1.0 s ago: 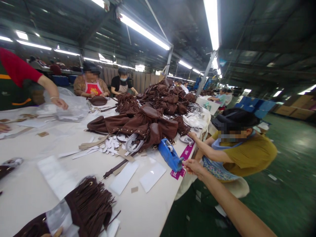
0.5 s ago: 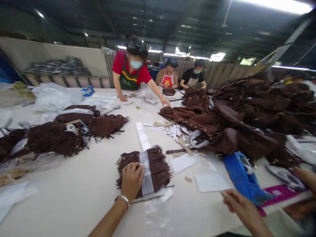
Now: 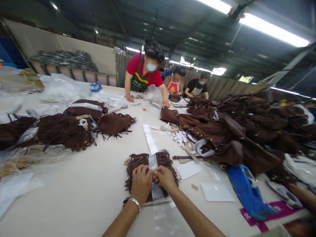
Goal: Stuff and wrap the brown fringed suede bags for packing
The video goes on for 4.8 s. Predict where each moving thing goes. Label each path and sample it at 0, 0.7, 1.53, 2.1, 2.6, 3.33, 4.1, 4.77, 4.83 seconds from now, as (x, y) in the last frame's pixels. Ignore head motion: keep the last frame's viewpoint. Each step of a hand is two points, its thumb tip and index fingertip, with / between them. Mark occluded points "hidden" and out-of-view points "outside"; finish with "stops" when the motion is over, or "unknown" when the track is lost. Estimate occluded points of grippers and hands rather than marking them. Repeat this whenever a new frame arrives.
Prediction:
brown fringed suede bag with plastic band: (152, 174) (150, 176) (150, 176) (155, 177) (154, 176) (154, 169) (154, 168) (156, 176) (156, 177)
left hand: (152, 174)/(154, 173) (150, 175)/(152, 174) (151, 176)/(154, 173) (150, 177)/(155, 171) (146, 154)/(146, 150) (148, 152)/(149, 153) (147, 156)/(150, 154) (157, 174)/(153, 160) (157, 175)/(153, 161)
right hand: (155, 171)/(154, 173) (154, 170)/(156, 173) (154, 178)/(160, 182) (161, 158)/(161, 157) (151, 150)/(153, 153) (157, 151)/(154, 151) (158, 154)/(154, 153) (149, 155)/(147, 156) (149, 155)/(147, 157)

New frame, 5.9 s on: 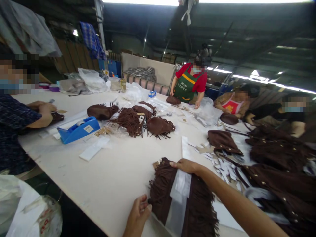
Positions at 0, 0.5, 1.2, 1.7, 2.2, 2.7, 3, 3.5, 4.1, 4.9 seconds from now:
brown fringed suede bag with plastic band: (182, 199) (145, 173) (140, 183) (138, 178) (139, 178) (136, 180) (135, 180) (135, 179) (134, 165) (135, 164)
left hand: (150, 205)/(146, 198) (122, 167)/(128, 163) unknown
right hand: (171, 164)/(178, 173) (154, 143)/(150, 153) (152, 156)/(147, 160) (151, 156)/(147, 162) (152, 156)/(151, 166) unknown

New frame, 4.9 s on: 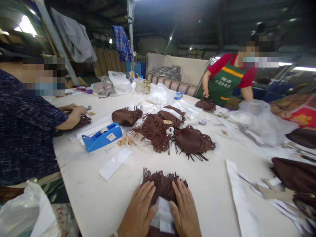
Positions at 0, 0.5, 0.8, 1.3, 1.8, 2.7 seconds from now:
brown fringed suede bag with plastic band: (163, 204) (162, 227) (161, 229) outside outside outside
left hand: (156, 203)/(156, 185) (157, 172)/(155, 170) (155, 172)/(154, 166) outside outside outside/(127, 220)
right hand: (172, 201)/(174, 184) (172, 202)/(174, 184) (172, 202)/(173, 184) (172, 204)/(173, 185) (172, 203)/(173, 185) (180, 212)/(188, 193)

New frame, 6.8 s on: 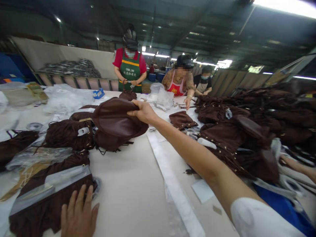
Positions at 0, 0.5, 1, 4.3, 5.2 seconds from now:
brown fringed suede bag with plastic band: (53, 191) (53, 191) (53, 191) (74, 189) outside
brown fringed suede bag: (120, 120) (122, 154) (131, 199) (135, 181) (135, 181)
left hand: (98, 205)/(95, 188) outside/(169, 218) outside (24, 193)/(24, 199) outside
right hand: (130, 114)/(129, 111) (134, 147)/(131, 146) (147, 203)/(140, 201) (79, 176)/(82, 165) outside/(6, 235)

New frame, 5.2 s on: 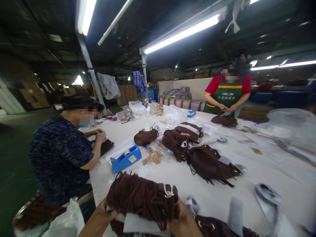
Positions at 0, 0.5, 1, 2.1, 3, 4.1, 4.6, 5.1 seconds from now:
brown fringed suede bag with plastic band: (142, 201) outside (142, 236) (159, 198) (158, 198) (160, 198) (159, 189) (157, 191)
right hand: (161, 221)/(161, 197) outside outside/(161, 234) (179, 197)/(182, 182) (166, 179)/(163, 175) (163, 178)/(163, 183) (163, 184)/(165, 184) (163, 185)/(163, 184)

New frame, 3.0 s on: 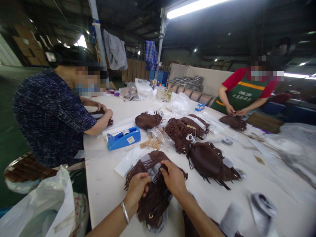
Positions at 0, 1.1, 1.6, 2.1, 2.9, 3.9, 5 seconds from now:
brown fringed suede bag with plastic band: (153, 186) (155, 187) (156, 177) (153, 178) (153, 183) (157, 181) (157, 181)
brown fringed suede bag: (210, 228) (210, 228) (210, 228) (210, 228) outside outside hidden
left hand: (152, 177)/(149, 176) (158, 175)/(156, 176) (162, 184)/(156, 183) (155, 181)/(148, 176) (167, 189)/(165, 173) outside (159, 146)/(161, 144)
right hand: (165, 169)/(162, 164) (162, 168)/(161, 172) (160, 173)/(162, 173) (161, 174)/(160, 172) outside outside unknown

